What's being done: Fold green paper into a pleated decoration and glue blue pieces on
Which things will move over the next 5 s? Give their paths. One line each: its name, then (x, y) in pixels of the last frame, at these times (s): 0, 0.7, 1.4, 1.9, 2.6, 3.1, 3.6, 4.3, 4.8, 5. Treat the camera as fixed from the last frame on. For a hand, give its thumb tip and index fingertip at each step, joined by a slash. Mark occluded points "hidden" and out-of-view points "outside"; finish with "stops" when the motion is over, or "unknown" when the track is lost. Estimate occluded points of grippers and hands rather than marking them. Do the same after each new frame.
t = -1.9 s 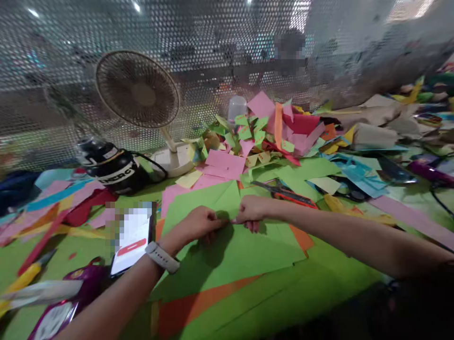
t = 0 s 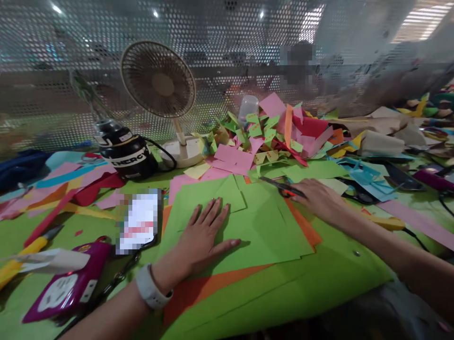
orange and black utility knife: (289, 190) (267, 201) (262, 206) (259, 210) (255, 210) (248, 214) (243, 215) (234, 219) (225, 223) (217, 233)
left hand: (236, 243)/(230, 205) (237, 244)/(231, 205) (237, 244)/(229, 203) (238, 241)/(228, 205) (215, 211)/(209, 209) stops
right hand: (294, 196)/(290, 193) (275, 203)/(263, 197) (270, 209)/(258, 202) (266, 213)/(254, 206) (260, 213)/(249, 206) (255, 216)/(245, 211) (249, 218)/(240, 210) (244, 222)/(234, 217) (233, 225)/(224, 222) (231, 235)/(223, 230)

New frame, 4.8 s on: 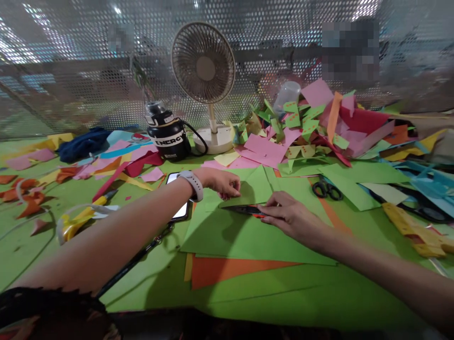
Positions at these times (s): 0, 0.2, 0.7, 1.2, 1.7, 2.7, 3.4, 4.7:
orange and black utility knife: (254, 212) (245, 220) (343, 190) (348, 195) (354, 200) stops
green paper sheet with pleats: (246, 188) (246, 190) (249, 189) (260, 189) (250, 188) (263, 197) (276, 199) (252, 201)
green paper offcut strip: hidden hidden hidden (306, 194) (326, 168) (330, 175) stops
left hand: (243, 199)/(236, 195) (244, 200)/(236, 195) (237, 201)/(231, 187) (294, 203)/(292, 181) (248, 188)/(240, 184) (258, 214)/(257, 218) (259, 211)/(257, 214) (234, 210)/(226, 215)
right hand: (261, 216)/(252, 211) (258, 225)/(250, 219) (350, 196)/(339, 190) (316, 186)/(305, 187) (324, 169)/(320, 159) (273, 214)/(273, 215) (298, 210)/(301, 214) (268, 213)/(275, 214)

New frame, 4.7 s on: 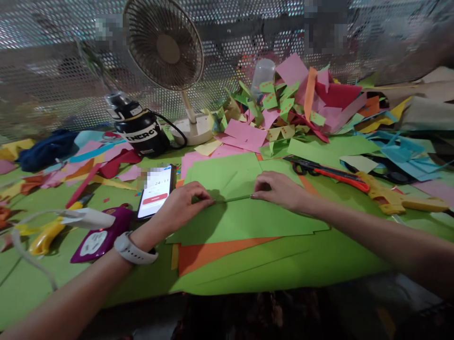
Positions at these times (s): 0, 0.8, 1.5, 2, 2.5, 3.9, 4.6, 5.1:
green paper sheet with pleats: (234, 186) (236, 186) (249, 185) (248, 183) (246, 182) (245, 181) (251, 184) (245, 182)
left hand: (216, 197)/(210, 203) (272, 245)/(250, 192) (271, 244)/(248, 196) (268, 245)/(248, 196) (269, 242)/(252, 192) (264, 238)/(250, 192) (266, 241)/(250, 195) (264, 242)/(251, 195)
right hand: (252, 196)/(258, 196) (253, 194)/(256, 196) (277, 191)/(280, 193) (267, 211)/(259, 191) (262, 228)/(253, 191) (261, 233)/(251, 195) (276, 221)/(274, 191) (255, 195)/(269, 199)

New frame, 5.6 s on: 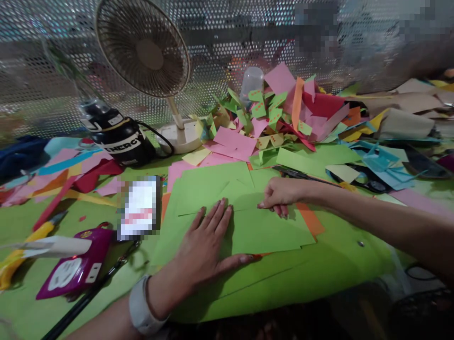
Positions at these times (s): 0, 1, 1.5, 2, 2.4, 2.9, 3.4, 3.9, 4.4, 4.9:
green paper sheet with pleats: (233, 196) (223, 197) (233, 194) (233, 194) (235, 198) (235, 199) (236, 194) (230, 183) (227, 187) (225, 188)
left hand: (248, 260)/(232, 208) (220, 259)/(204, 213) (238, 210)/(224, 225) (241, 213)/(217, 227) (220, 219)/(193, 231) (206, 223)/(179, 237) (226, 215)/(228, 209) (216, 196)/(222, 194) (216, 200)/(219, 203) (212, 197)/(214, 201)
right hand: (252, 215)/(273, 209) (232, 214)/(255, 210) (234, 214)/(256, 213) (233, 214)/(255, 213) (253, 213)/(275, 209) (271, 210)/(294, 208) (251, 209)/(252, 204) (240, 190)/(246, 190) (238, 197)/(239, 198) (240, 193)/(242, 197)

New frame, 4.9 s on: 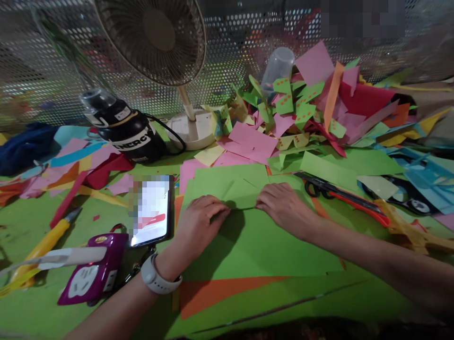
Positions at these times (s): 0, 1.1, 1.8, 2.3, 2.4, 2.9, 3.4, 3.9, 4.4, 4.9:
green paper sheet with pleats: (242, 196) (247, 191) (246, 193) (246, 196) (246, 196) (244, 201) (247, 200) (244, 202) (245, 202) (231, 205)
left hand: (228, 208)/(229, 211) (272, 249)/(251, 201) (267, 246)/(253, 204) (272, 247)/(248, 202) (273, 247)/(247, 201) (270, 254)/(239, 204) (268, 254)/(239, 204) (268, 255)/(239, 203) (269, 253)/(240, 202) (240, 239)/(212, 214)
right hand: (257, 203)/(259, 207) (257, 203)/(260, 204) (258, 221)/(252, 198) (255, 233)/(249, 197) (255, 233)/(252, 198) (256, 235)/(250, 197) (272, 199)/(273, 187) (249, 213)/(271, 215) (254, 207)/(273, 207) (239, 213)/(261, 212)

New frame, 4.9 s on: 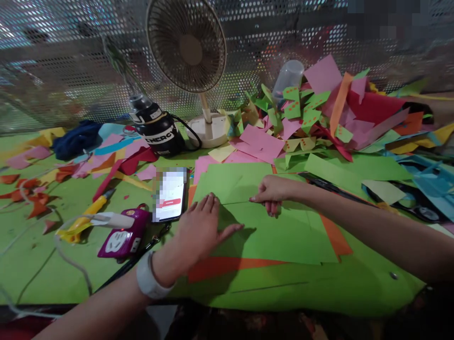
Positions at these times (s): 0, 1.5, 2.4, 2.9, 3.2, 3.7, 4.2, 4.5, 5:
green paper sheet with pleats: (238, 195) (246, 191) (252, 197) (253, 202) (253, 210) (257, 185) (258, 187) (257, 183) (257, 182)
left hand: (243, 224)/(220, 203) (243, 182)/(227, 196) (257, 183)/(252, 186) (255, 184)/(249, 187) (254, 183)/(245, 188) (260, 188)/(255, 194) (263, 188)/(256, 199) (253, 181)/(247, 192) (254, 183)/(249, 191)
right hand: (243, 203)/(264, 205) (262, 199)/(266, 199) (274, 198)/(248, 192) (269, 200)/(247, 189) (260, 212)/(245, 209) (257, 202)/(251, 195) (259, 197)/(256, 179) (263, 189)/(266, 179) (262, 189)/(265, 191)

